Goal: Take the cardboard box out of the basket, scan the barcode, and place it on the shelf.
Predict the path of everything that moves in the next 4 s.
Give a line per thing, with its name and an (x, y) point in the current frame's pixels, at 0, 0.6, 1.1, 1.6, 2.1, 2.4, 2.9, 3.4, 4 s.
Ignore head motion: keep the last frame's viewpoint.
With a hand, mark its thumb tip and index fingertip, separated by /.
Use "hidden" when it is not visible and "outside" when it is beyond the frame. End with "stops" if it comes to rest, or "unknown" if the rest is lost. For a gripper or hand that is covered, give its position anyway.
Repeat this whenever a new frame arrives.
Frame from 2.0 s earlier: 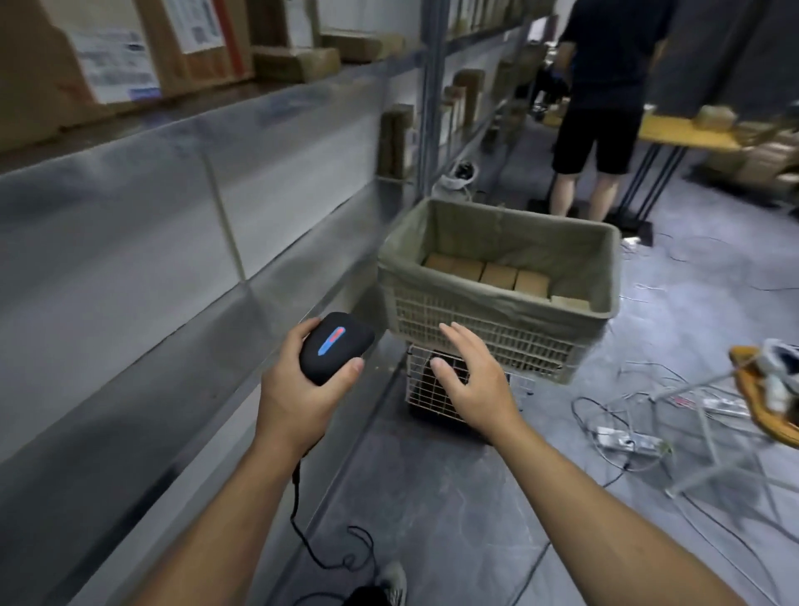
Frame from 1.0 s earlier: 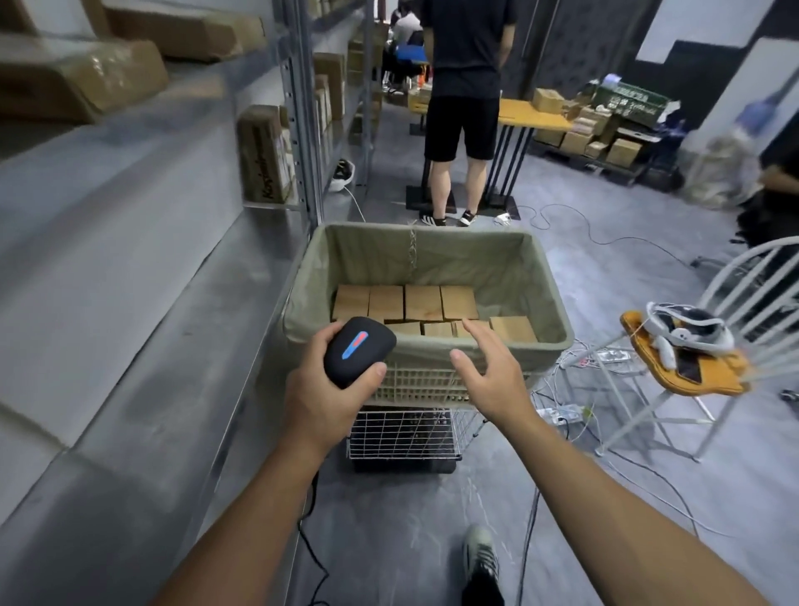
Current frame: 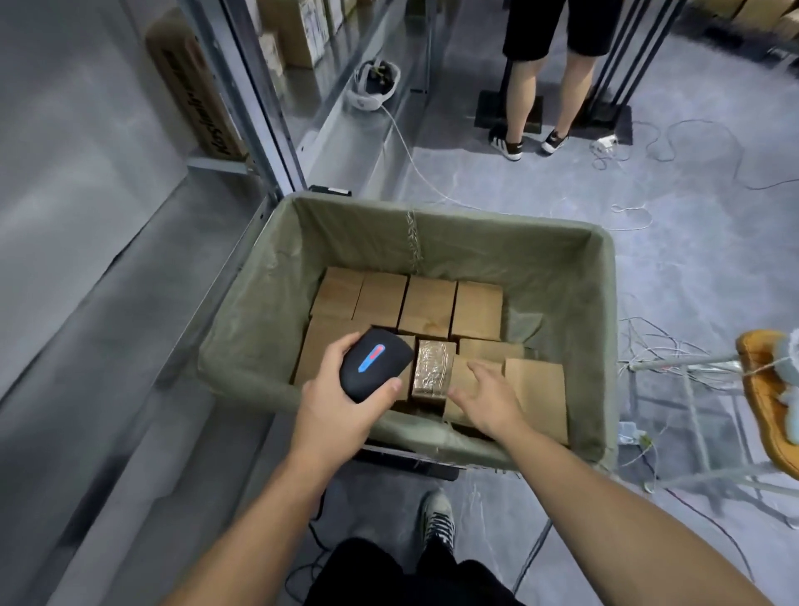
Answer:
black handheld barcode scanner: (375, 362) (367, 316) (349, 300) (345, 305) (342, 306) (338, 303) (326, 301) (308, 350) (162, 565)
small cardboard box with large white label: (472, 385) (475, 370) (436, 349) (437, 355) (456, 355) (458, 359) (429, 334) (384, 308) (268, 386)
left hand: (398, 388)/(367, 338) (385, 338)/(366, 301) (363, 314)/(350, 286) (356, 315)/(347, 291) (354, 314)/(343, 292) (352, 312)/(338, 287) (346, 310)/(324, 283) (338, 359)/(297, 330) (205, 572)/(143, 526)
right hand: (447, 386)/(470, 361) (434, 387)/(459, 355) (427, 365)/(450, 327) (438, 373)/(455, 328) (427, 365)/(478, 335) (441, 369)/(473, 340) (431, 353)/(460, 294) (395, 347)/(408, 267) (294, 425)/(287, 323)

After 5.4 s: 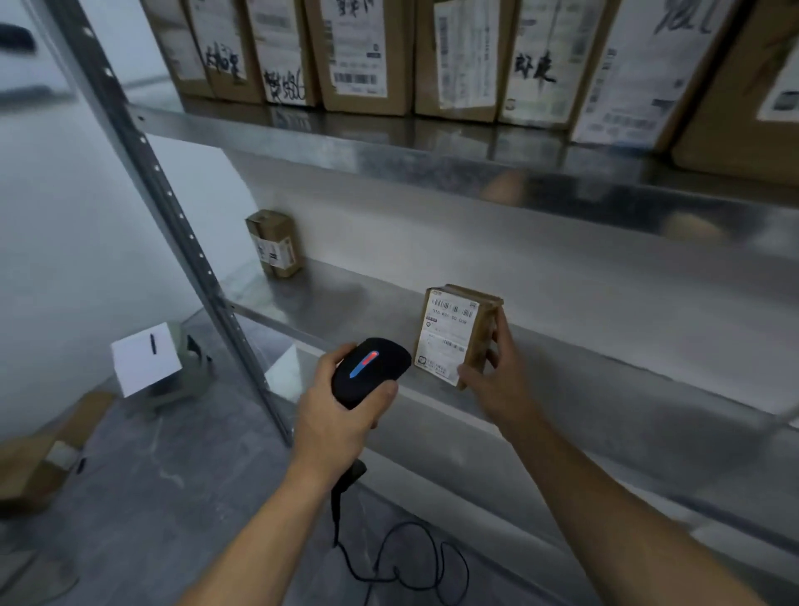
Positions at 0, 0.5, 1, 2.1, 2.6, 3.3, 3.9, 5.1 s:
black handheld barcode scanner: (368, 370) (308, 304) (244, 251) (231, 234) (222, 232) (275, 246) (433, 327) outside
small cardboard box with large white label: (456, 335) (382, 291) (330, 271) (322, 266) (318, 263) (313, 257) (313, 257) hidden
left hand: (394, 384)/(361, 346) (335, 308)/(302, 290) (260, 258)/(241, 240) (242, 241)/(234, 226) (226, 236)/(227, 228) (277, 250)/(282, 241) (440, 347)/(441, 311) outside
right hand: (463, 373)/(482, 305) (390, 315)/(394, 266) (322, 286)/(337, 242) (313, 279)/(338, 247) (309, 273)/(337, 248) (345, 281)/(362, 266) (502, 387)/(532, 372) outside

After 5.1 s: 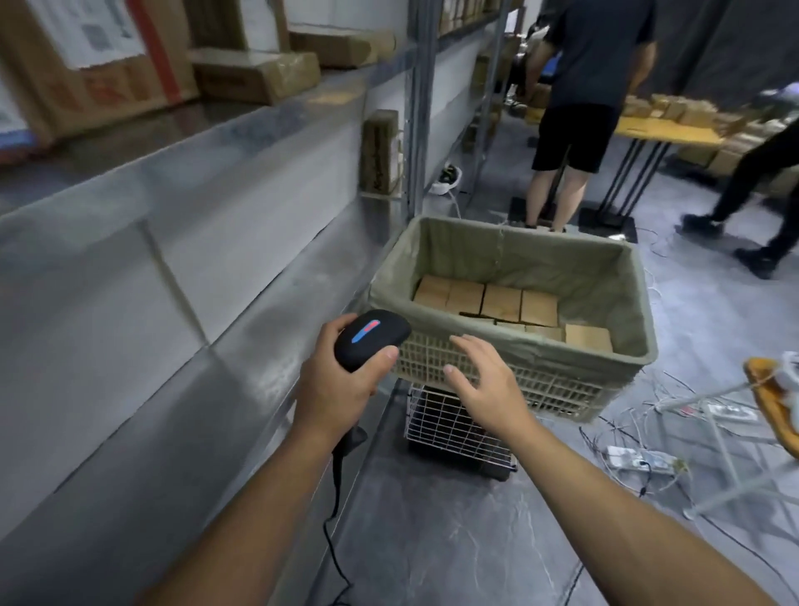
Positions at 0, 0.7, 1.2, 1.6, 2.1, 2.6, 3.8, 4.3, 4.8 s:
black handheld barcode scanner: (370, 337) (491, 248) (515, 249) (514, 258) (500, 257) (504, 254) (510, 239) (504, 239) (488, 267)
cardboard box with orange tape: (588, 339) (588, 339) (588, 339) (584, 341) (540, 318) (547, 327) (547, 277) (529, 239) (523, 262)
left hand: (397, 347)/(364, 318) (507, 258)/(488, 239) (528, 256)/(511, 241) (527, 261)/(510, 253) (511, 263)/(498, 250) (516, 255)/(500, 250) (527, 241)/(505, 235) (523, 242)/(496, 232) (509, 273)/(482, 258)
right hand: (445, 364)/(449, 335) (541, 291)/(546, 280) (563, 324)/(580, 315) (558, 338)/(583, 325) (540, 322)/(557, 305) (543, 328)/(557, 317) (546, 284)/(566, 264) (528, 258)/(549, 224) (520, 282)/(550, 240)

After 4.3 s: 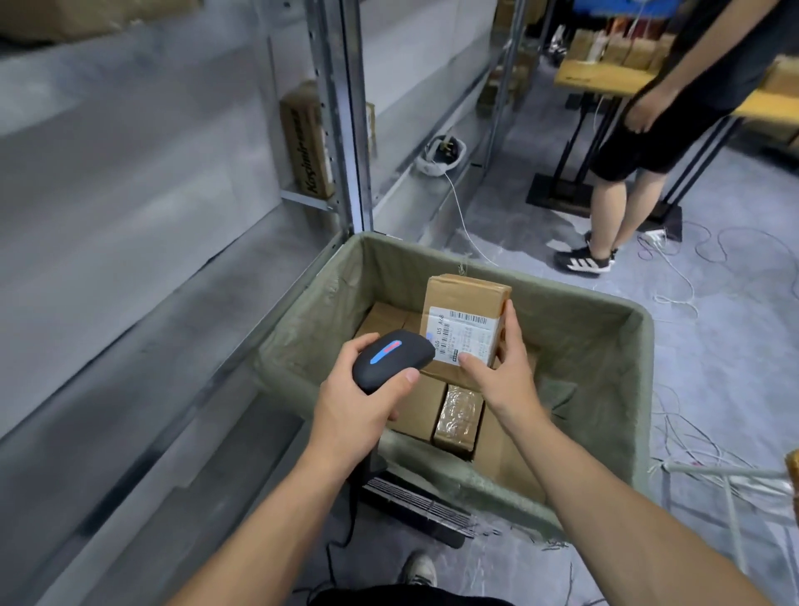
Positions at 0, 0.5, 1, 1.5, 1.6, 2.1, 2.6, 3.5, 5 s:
black handheld barcode scanner: (391, 359) (304, 460) outside outside outside hidden hidden hidden hidden
cardboard box with orange tape: (463, 327) (429, 389) (376, 504) (325, 571) outside outside outside hidden hidden
left hand: (416, 374)/(386, 339) (331, 489)/(308, 429) outside/(204, 604) outside outside unknown
right hand: (459, 357)/(504, 299) (421, 418)/(482, 350) (372, 533)/(440, 446) (329, 589)/(383, 486) outside/(364, 504) outside outside unknown

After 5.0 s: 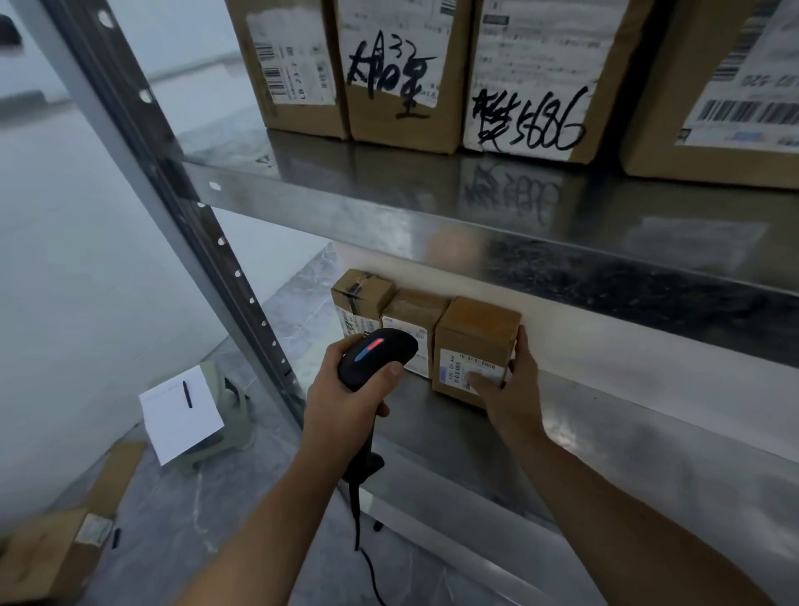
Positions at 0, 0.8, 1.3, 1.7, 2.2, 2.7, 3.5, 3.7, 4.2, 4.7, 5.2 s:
black handheld barcode scanner: (376, 356) (360, 353) (426, 376) (515, 445) outside hidden hidden hidden hidden hidden hidden
left hand: (395, 367)/(373, 342) (378, 368)/(360, 337) (441, 392)/(427, 357) (527, 469)/(522, 422) outside unknown
right hand: (464, 376)/(513, 326) (456, 373)/(515, 333) (526, 416)/(558, 386) (621, 532)/(654, 507) outside unknown

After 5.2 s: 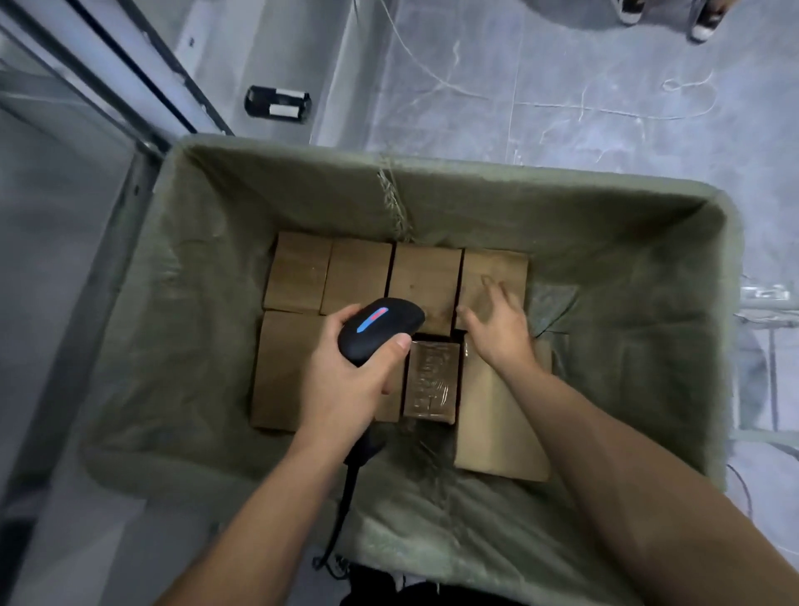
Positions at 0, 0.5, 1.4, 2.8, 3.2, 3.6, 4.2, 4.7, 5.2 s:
black handheld barcode scanner: (378, 329) (358, 324) (316, 378) hidden hidden hidden hidden hidden hidden
cardboard box with label marked 7786: (493, 287) (496, 290) (503, 287) outside outside outside outside outside outside
left hand: (403, 337)/(370, 305) (379, 330)/(352, 306) (352, 387)/(304, 354) unknown
right hand: (461, 306)/(486, 277) (460, 317)/(498, 285) (464, 326)/(502, 277) outside outside outside outside outside outside

